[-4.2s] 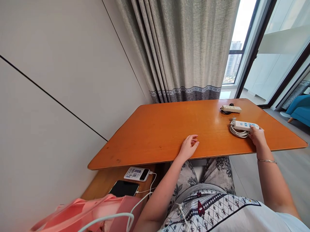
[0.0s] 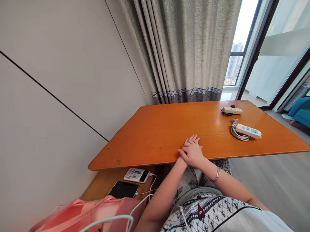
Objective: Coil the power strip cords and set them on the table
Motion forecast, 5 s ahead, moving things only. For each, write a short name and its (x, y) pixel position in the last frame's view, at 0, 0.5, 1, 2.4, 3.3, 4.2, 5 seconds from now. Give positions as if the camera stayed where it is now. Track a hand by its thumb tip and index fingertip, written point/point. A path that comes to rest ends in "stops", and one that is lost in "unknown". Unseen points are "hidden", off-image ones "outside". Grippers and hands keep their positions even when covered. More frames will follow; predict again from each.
white power strip with blue sockets and white cord: (248, 131) (248, 131) (248, 131) (209, 137) (221, 132) (244, 128) (260, 118)
left hand: (178, 149)/(188, 149) (203, 147)/(202, 140) (201, 147)/(201, 138) (202, 151)/(202, 137) (169, 132)/(176, 132) (183, 137)/(178, 128) (178, 139)/(180, 137)
right hand: (179, 150)/(181, 151) (171, 173)/(175, 165) (186, 149)/(183, 160) (209, 137)/(209, 138) (225, 129)/(219, 129) (246, 129)/(244, 128) (261, 119)/(258, 118)

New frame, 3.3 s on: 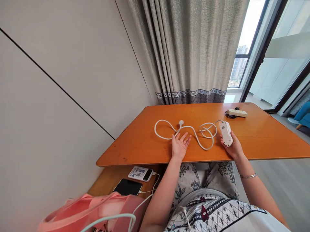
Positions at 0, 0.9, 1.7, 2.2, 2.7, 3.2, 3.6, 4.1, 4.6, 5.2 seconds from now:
white power strip with blue sockets and white cord: (226, 133) (249, 131) (264, 121) stops
cream power strip with black cord: (237, 113) (237, 113) (237, 113) (235, 112) (238, 111) (218, 104) (211, 95) (242, 98) (272, 120) (280, 130)
left hand: (174, 132)/(181, 132) (187, 138)/(182, 129) (182, 139)/(183, 138) (185, 141)/(186, 140) (184, 141)/(186, 139) (184, 141)/(186, 139) (188, 140)/(190, 137) (185, 122)/(186, 119) (157, 97)/(155, 94) (152, 96)/(153, 96)
right hand: (229, 131)/(223, 131) (250, 132)/(248, 131) (266, 122)/(263, 121) (233, 114)/(234, 110) (228, 112)/(227, 109) (217, 107)/(217, 99) (212, 102)/(218, 84) (243, 108)/(262, 88) (267, 124)/(273, 114) (272, 132)/(264, 126)

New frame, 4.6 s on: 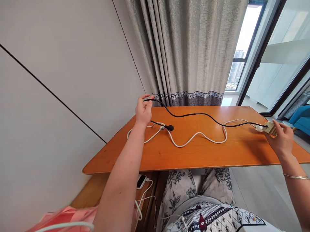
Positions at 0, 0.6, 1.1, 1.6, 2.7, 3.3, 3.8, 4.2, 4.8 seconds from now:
white power strip with blue sockets and white cord: (260, 128) (260, 128) (260, 128) (260, 128) hidden hidden (219, 139) (215, 138) (209, 132)
cream power strip with black cord: (272, 129) (280, 139) (276, 138) (275, 138) (239, 143) (225, 146) (200, 147) (197, 144) (195, 134)
left hand: (153, 100)/(150, 97) (147, 99)/(148, 99) (154, 113)/(154, 113) (184, 127)/(183, 121) (189, 124)/(187, 120) (209, 127)/(209, 124) (191, 133)/(189, 136) (180, 124)/(182, 132) (175, 117)/(177, 124)
right hand: (265, 130)/(271, 120) (270, 138)/(262, 131) (262, 136)/(259, 129) (209, 140)/(208, 127) (197, 70)/(198, 65) (184, 41)/(184, 48) (231, 63)/(237, 65) (232, 99)/(237, 98) (229, 131)/(228, 131)

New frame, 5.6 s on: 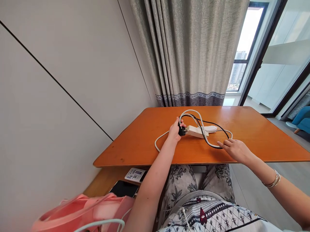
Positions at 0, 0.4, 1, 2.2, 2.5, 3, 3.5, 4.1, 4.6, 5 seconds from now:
white power strip with blue sockets and white cord: (209, 129) (208, 129) (208, 130) (206, 131) (208, 137) (205, 136) (206, 135) (206, 136) hidden hidden
cream power strip with black cord: (197, 132) (196, 134) (199, 134) (208, 141) (216, 147) (213, 155) stops
left hand: (178, 115)/(181, 121) (177, 115)/(179, 122) (182, 116)/(182, 123) (199, 122)/(197, 130) (203, 124)/(200, 133) (203, 129)/(199, 135) (187, 135)/(202, 136) (205, 139)/(204, 138) (204, 139)/(202, 139) (206, 137)/(205, 135)
right hand: (227, 145)/(218, 142) (235, 137)/(230, 137) (237, 137)/(235, 136) (218, 164)/(221, 168) (198, 137)/(193, 139) (202, 124)/(193, 123) (197, 116)/(198, 113) (203, 119)/(201, 117) (205, 138)/(200, 125) (205, 135)/(205, 132)

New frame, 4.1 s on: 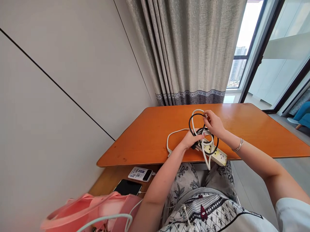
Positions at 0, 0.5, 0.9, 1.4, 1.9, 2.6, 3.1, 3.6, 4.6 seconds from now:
white power strip with blue sockets and white cord: (206, 133) hidden hidden hidden hidden (217, 130) (220, 129) (218, 128) (221, 126)
left hand: (206, 136)/(204, 136) (204, 137)/(203, 137) (207, 134)/(205, 132) (208, 142)/(202, 128) (202, 138)/(201, 131) (200, 135)/(202, 128) (205, 137)/(204, 129) (202, 136)/(203, 134) (204, 136)/(204, 136)
right hand: (203, 117)/(201, 115) (206, 136)/(201, 123) (206, 132)/(206, 130) (206, 134)/(205, 131) (203, 136)/(203, 131) (202, 132)/(204, 126) (205, 128)/(206, 126) (203, 129)/(206, 126) (204, 130)/(205, 121)

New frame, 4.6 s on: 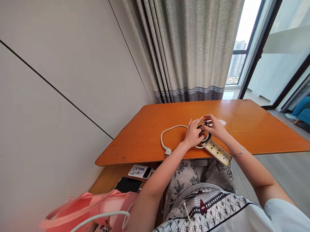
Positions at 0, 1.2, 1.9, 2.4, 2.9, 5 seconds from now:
white power strip with blue sockets and white cord: (220, 123) hidden hidden (201, 132) (201, 131) (197, 129)
cream power strip with black cord: (218, 153) (206, 145) (200, 148) (195, 142) (193, 140) (180, 126)
left hand: (203, 133)/(203, 134) (188, 107)/(192, 116) (199, 105)/(197, 114) (197, 102)/(197, 110) (190, 96)/(192, 102) (160, 134)/(158, 130)
right hand: (203, 127)/(204, 118) (206, 120)/(197, 114) (194, 133)/(195, 115) (200, 126)/(195, 111) (193, 115)/(194, 113) unknown

